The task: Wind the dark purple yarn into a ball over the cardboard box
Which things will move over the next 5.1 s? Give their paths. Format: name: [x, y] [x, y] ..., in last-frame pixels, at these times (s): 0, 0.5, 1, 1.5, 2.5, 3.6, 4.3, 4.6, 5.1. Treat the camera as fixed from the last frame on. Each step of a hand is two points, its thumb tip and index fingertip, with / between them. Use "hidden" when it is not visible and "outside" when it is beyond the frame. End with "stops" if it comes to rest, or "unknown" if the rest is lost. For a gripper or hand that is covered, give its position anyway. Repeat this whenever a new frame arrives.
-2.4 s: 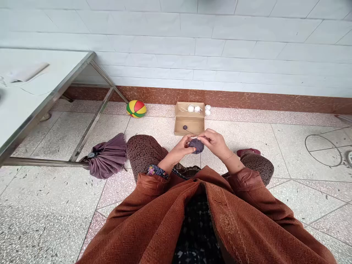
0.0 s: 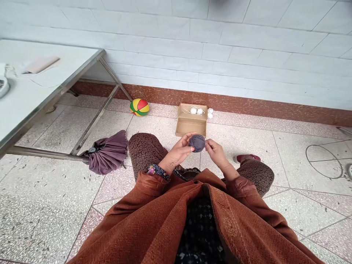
large dark purple yarn ball: [197, 143] [192, 140] [199, 147] [193, 143] [191, 141] [196, 149] [189, 141] [194, 147] [191, 141]
left hand: [196, 149]/[196, 135] [195, 146]/[192, 135] [197, 154]/[200, 135] [196, 150]/[194, 136] [193, 145]/[192, 137] [199, 153]/[199, 139] [189, 142]/[191, 135] [195, 149]/[196, 136] [189, 141]/[193, 137]
right hand: [203, 143]/[203, 148] [197, 160]/[196, 162] [201, 142]/[201, 147] [197, 158]/[196, 161] [200, 154]/[197, 156] [200, 147]/[198, 149] [200, 150]/[199, 153] [197, 146]/[196, 148] [199, 147]/[199, 150]

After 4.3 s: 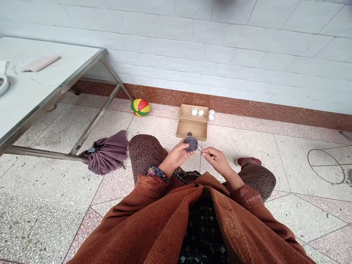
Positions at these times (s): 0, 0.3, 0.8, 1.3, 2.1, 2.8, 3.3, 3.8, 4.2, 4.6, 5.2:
large dark purple yarn ball: [190, 144] [196, 150] [192, 144] [196, 152] [193, 144] [191, 142] [200, 155] [194, 131] [194, 124] [199, 109] [200, 120]
left hand: [190, 145]/[192, 138] [196, 152]/[198, 139] [190, 144]/[194, 140] [197, 152]/[199, 144] [192, 146]/[196, 138] [190, 145]/[191, 138] [198, 154]/[203, 150] [193, 134]/[195, 126] [197, 129]/[194, 121] [199, 115]/[198, 101] [200, 127]/[201, 114]
right hand: [201, 154]/[201, 156] [198, 149]/[198, 152] [201, 150]/[200, 153] [200, 147]/[199, 149] [201, 151]/[198, 151] [201, 158]/[197, 160] [202, 143]/[202, 146] [199, 143]/[196, 144] [199, 129]/[199, 133] [200, 107]/[200, 113] [204, 110]/[204, 115]

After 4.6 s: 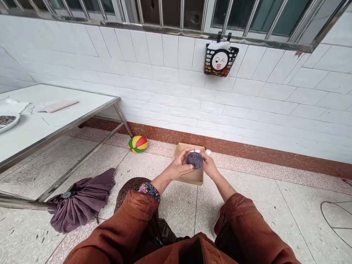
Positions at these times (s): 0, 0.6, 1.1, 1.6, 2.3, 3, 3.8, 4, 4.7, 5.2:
large dark purple yarn ball: [195, 160] [197, 168] [194, 158] [199, 171] [195, 165] [192, 158] [194, 163] [193, 161] [193, 161] [195, 171]
left hand: [194, 167]/[194, 150] [197, 176]/[198, 161] [195, 163]/[194, 153] [197, 178]/[200, 156] [197, 173]/[198, 160] [193, 162]/[194, 152] [194, 169]/[196, 156] [193, 168]/[194, 155] [195, 167]/[194, 156] [195, 178]/[197, 157]
right hand: [196, 155]/[197, 160] [200, 159]/[200, 163] [195, 169]/[194, 172] [205, 155]/[204, 160] [198, 166]/[197, 168] [194, 175]/[191, 177] [195, 172]/[194, 171] [193, 179]/[193, 182] [196, 166]/[196, 171] [204, 159]/[204, 162]

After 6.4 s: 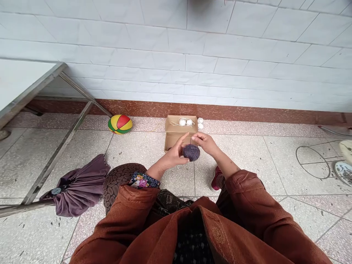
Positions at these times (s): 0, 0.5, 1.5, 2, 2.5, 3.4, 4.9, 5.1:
large dark purple yarn ball: [191, 153] [178, 140] [179, 143] [190, 151] [184, 145] [188, 146] [179, 142] [187, 150]
left hand: [190, 161]/[190, 134] [183, 146]/[179, 136] [185, 145]/[181, 138] [191, 154]/[190, 136] [183, 147]/[185, 135] [188, 152]/[189, 138] [184, 147]/[179, 137] [191, 156]/[188, 143]
right hand: [190, 138]/[192, 142] [185, 153]/[187, 156] [183, 155]/[187, 158] [188, 140]/[191, 142] [188, 143]/[187, 146] [189, 141]/[190, 145] [185, 149]/[186, 153] [192, 137]/[192, 141]

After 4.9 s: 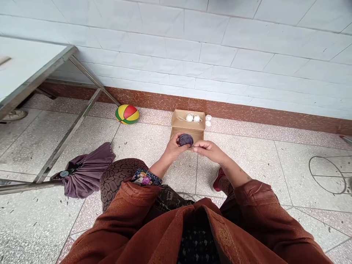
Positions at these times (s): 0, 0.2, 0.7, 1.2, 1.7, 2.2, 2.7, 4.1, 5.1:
large dark purple yarn ball: [185, 140] [194, 149] [187, 140] [189, 144] [192, 144] [194, 146] [195, 148] [185, 139] [185, 142]
left hand: [191, 146]/[185, 135] [197, 157]/[195, 142] [188, 144]/[189, 133] [193, 151]/[191, 137] [192, 150]/[196, 137] unknown
right hand: [192, 149]/[193, 153] [201, 137]/[200, 141] [190, 147]/[192, 150] [195, 144]/[195, 147] [195, 145]/[193, 147] [191, 151]/[193, 153] [196, 137]/[198, 142] [190, 144]/[192, 148] [193, 138]/[193, 143]

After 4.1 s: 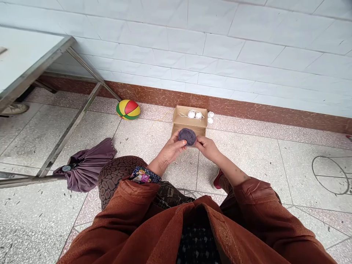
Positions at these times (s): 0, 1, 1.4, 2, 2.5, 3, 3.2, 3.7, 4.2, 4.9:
large dark purple yarn ball: [187, 137] [186, 140] [184, 134] [191, 141] [188, 137] [183, 129] [189, 131] [189, 109] [203, 128] [200, 120]
left hand: [188, 141]/[188, 130] [183, 138]/[193, 130] [180, 135]/[186, 128] [195, 148]/[191, 135] [186, 139]/[190, 132] [184, 129]/[183, 126] [192, 135]/[189, 121] [191, 107]/[188, 104] [202, 131]/[205, 116] [204, 126]/[203, 115]
right hand: [192, 142]/[194, 146] [195, 136]/[195, 141] [191, 144]/[190, 146] [201, 135]/[200, 139] [192, 141]/[193, 147] [190, 152]/[190, 154] [199, 129]/[198, 133] [194, 126]/[194, 130] [209, 115]/[209, 120] [214, 124]/[212, 126]

